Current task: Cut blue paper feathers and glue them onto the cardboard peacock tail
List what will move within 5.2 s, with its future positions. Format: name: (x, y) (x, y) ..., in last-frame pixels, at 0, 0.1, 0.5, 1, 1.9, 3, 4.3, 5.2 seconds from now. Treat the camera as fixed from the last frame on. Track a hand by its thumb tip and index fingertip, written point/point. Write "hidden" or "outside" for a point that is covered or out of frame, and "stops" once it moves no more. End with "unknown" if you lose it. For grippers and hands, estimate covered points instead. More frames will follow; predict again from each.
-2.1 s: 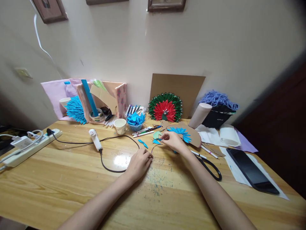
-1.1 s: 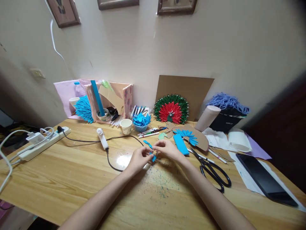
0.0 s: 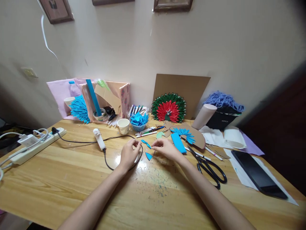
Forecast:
white hot glue gun: (99, 139) (99, 139) (99, 139) (99, 139) (97, 139) (105, 142) (106, 136) (106, 136)
small blue paper piece: (149, 156) (149, 156) (149, 156) (148, 150) (86, 141) (90, 143) (147, 155) (148, 160)
left hand: (141, 143)/(142, 146) (141, 143)/(140, 146) (144, 147)/(145, 147) (148, 148)/(147, 152) (85, 139)/(85, 141) (89, 141)/(91, 143) (148, 152)/(146, 154) (150, 157)/(149, 160)
right hand: (152, 148)/(152, 148) (151, 151)/(151, 151) (152, 154)/(152, 155) (150, 149)/(149, 149) (97, 145)/(99, 143) (106, 152)/(106, 151) (149, 155)/(149, 156) (151, 159)/(149, 160)

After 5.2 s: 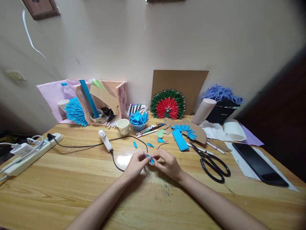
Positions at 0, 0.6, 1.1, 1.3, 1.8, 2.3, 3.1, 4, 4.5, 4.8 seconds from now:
left hand: (153, 157)/(152, 160) (152, 155)/(150, 159) (151, 157)/(153, 152) (150, 158)/(155, 156) (149, 156)/(153, 156) (150, 157)/(152, 157) (149, 158)/(151, 159) (152, 158)/(152, 160) (152, 157)/(152, 159) (151, 157)/(150, 161)

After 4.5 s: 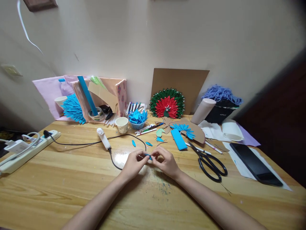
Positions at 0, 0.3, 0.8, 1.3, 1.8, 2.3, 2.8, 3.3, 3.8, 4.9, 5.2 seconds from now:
left hand: (150, 156)/(151, 158) (149, 156)/(149, 160) (144, 155)/(147, 161) (148, 154)/(146, 160) (149, 152)/(147, 159) (149, 154)/(149, 155) (149, 155)/(150, 157) (148, 157)/(149, 158) (148, 157)/(148, 159) (148, 157)/(149, 159) (147, 154)/(146, 157)

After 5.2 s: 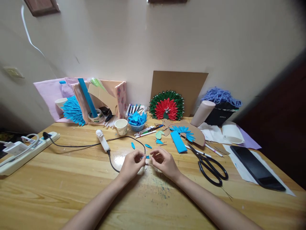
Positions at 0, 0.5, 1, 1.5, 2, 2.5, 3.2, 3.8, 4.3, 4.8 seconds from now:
right hand: (152, 159)/(151, 156) (150, 161)/(149, 160) (150, 162)/(149, 160) (150, 161)/(149, 161) (151, 161)/(151, 162) (151, 160)/(152, 162) (151, 163)/(150, 163) (151, 164)/(149, 163) (151, 161)/(151, 162) (152, 159)/(152, 162)

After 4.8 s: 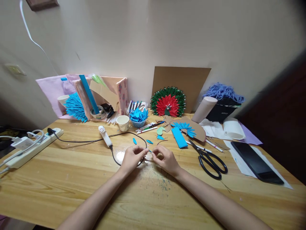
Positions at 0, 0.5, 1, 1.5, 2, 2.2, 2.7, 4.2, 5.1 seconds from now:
white hot glue gun: (105, 136) (105, 136) (105, 136) (105, 136) (105, 136) (103, 135) (114, 142) stops
small blue paper piece: (150, 151) (150, 153) (149, 154) (150, 155) (81, 137) (88, 138) (95, 142) stops
left hand: (148, 150)/(147, 153) (149, 151)/(148, 155) (149, 151)/(148, 155) (150, 151)/(149, 154) (78, 140)/(81, 139) (86, 138)/(87, 140) (93, 141)/(94, 143) stops
right hand: (154, 154)/(153, 156) (152, 155)/(151, 155) (151, 154)/(151, 156) (152, 152)/(152, 157) (111, 143)/(112, 136) (99, 143)/(101, 141) (112, 149)/(111, 151) stops

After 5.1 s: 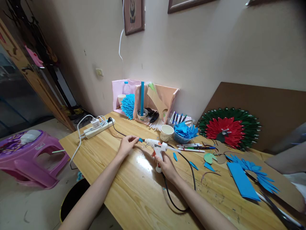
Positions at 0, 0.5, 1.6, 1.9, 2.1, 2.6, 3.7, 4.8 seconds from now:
white hot glue gun: (157, 148) (157, 148) (157, 147) (152, 136) (148, 136) (151, 139) stops
small blue paper piece: (141, 140) (141, 141) (140, 140) (136, 138) (137, 140) (188, 161) (203, 172) (204, 173)
left hand: (140, 138)/(139, 140) (141, 139)/(140, 140) (139, 138)/(138, 139) (135, 136)/(135, 137) (137, 138)/(136, 139) (188, 159)/(184, 159) (203, 169)/(198, 170) (206, 172)/(202, 175)
right hand: (155, 155)/(153, 156) (156, 155)/(154, 156) (155, 154)/(153, 155) (150, 141)/(149, 142) (146, 140)/(147, 138) (212, 171)/(208, 168) (208, 178)/(207, 175) (210, 178)/(209, 179)

